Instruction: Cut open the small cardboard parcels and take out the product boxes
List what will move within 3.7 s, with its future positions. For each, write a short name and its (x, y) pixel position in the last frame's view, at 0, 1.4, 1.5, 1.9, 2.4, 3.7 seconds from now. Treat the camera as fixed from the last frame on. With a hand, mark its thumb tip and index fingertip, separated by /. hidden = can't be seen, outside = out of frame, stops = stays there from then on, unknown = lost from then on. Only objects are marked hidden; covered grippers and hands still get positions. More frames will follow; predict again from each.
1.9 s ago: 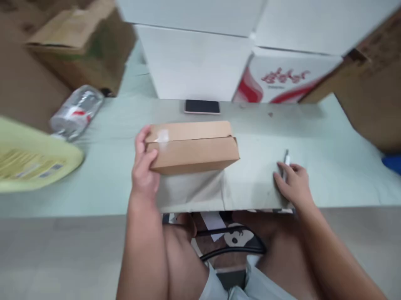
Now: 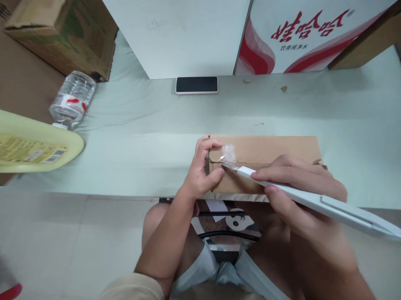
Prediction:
small brown cardboard parcel: (263, 160) (264, 163) (260, 161) (244, 160) (244, 167) (223, 170)
white utility knife: (313, 201) (296, 126) stops
yellow product box: hidden (263, 163) (263, 163) (263, 163) (263, 163) (228, 156)
left hand: (223, 171)/(221, 147) (208, 165)/(227, 163) (208, 166)/(227, 163) (175, 169)/(197, 163) (188, 169)/(187, 166) (166, 158)/(148, 177)

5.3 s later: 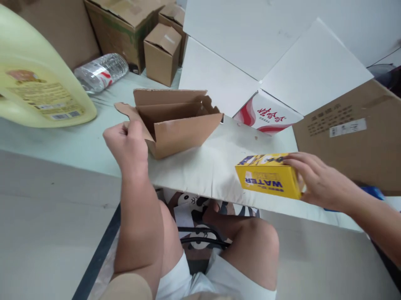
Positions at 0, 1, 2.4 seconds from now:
small brown cardboard parcel: (175, 123) (193, 119) (193, 119)
yellow product box: (269, 175) hidden (316, 80)
left hand: (141, 126)/(131, 143) (227, 149)/(211, 164) (340, 65)/(313, 95)

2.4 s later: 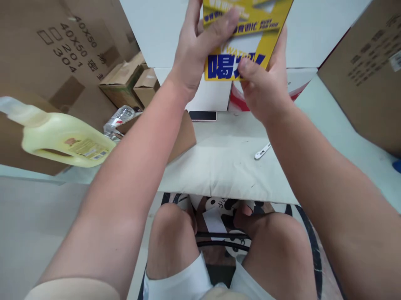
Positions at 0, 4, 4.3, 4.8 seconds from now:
small brown cardboard parcel: (179, 137) (328, 98) (306, 95) (306, 95)
left hand: (218, 16)/(229, 58) (223, 149)/(216, 158) (223, 150)/(216, 158) (211, 150)/(205, 159)
right hand: (236, 59)/(260, 5) (359, 100)/(339, 107) (318, 90)/(304, 101) (222, 122)/(224, 124)

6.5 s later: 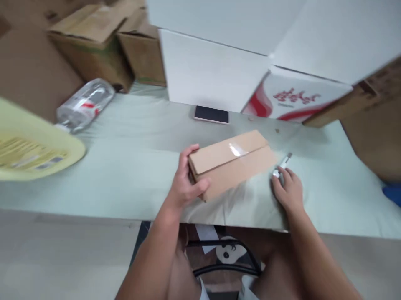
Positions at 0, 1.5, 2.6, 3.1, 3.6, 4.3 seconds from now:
small brown cardboard parcel: (232, 164) (275, 186) (272, 186) (271, 185) (273, 185) (288, 194)
white utility knife: (282, 165) (371, 235) (380, 236) (365, 234) (386, 230) hidden
left hand: (208, 179)/(196, 148) (252, 186)/(235, 167) (250, 187)/(234, 167) (248, 186)/(235, 167) (252, 183)/(236, 162) (254, 190)/(250, 188)
right hand: (273, 177)/(274, 170) (322, 221)/(320, 212) (333, 210)/(338, 214) (318, 211)/(326, 216) (361, 208)/(355, 211) (327, 193)/(315, 196)

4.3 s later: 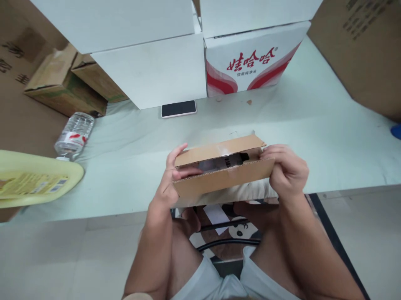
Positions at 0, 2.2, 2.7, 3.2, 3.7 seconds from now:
small brown cardboard parcel: (221, 168) (217, 167) (227, 164) (228, 130) (257, 114)
teal and white product box: hidden (191, 156) (199, 140) (161, 186) (181, 195)
left hand: (174, 174)/(196, 171) (205, 152)/(184, 151) (226, 145)/(192, 124) (83, 296)/(79, 200) (159, 227)/(180, 197)
right hand: (271, 157)/(260, 163) (236, 195)/(252, 174) (234, 190)/(246, 172) (230, 162)/(250, 143) (290, 165)/(327, 148)

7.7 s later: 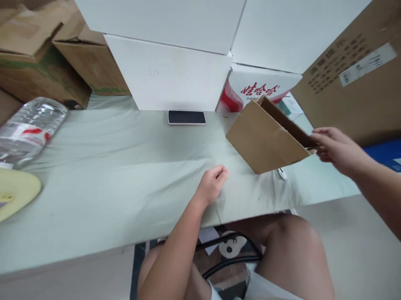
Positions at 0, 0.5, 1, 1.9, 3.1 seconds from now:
small brown cardboard parcel: (269, 136) (276, 139) (346, 138) (302, 89) hidden
left hand: (229, 171)/(223, 180) (227, 183)/(222, 190) (235, 175)/(229, 183) (234, 165)/(229, 175) (154, 171)/(158, 177)
right hand: (309, 136)/(315, 134) (311, 165)/(304, 160) (385, 165)/(389, 161) unknown

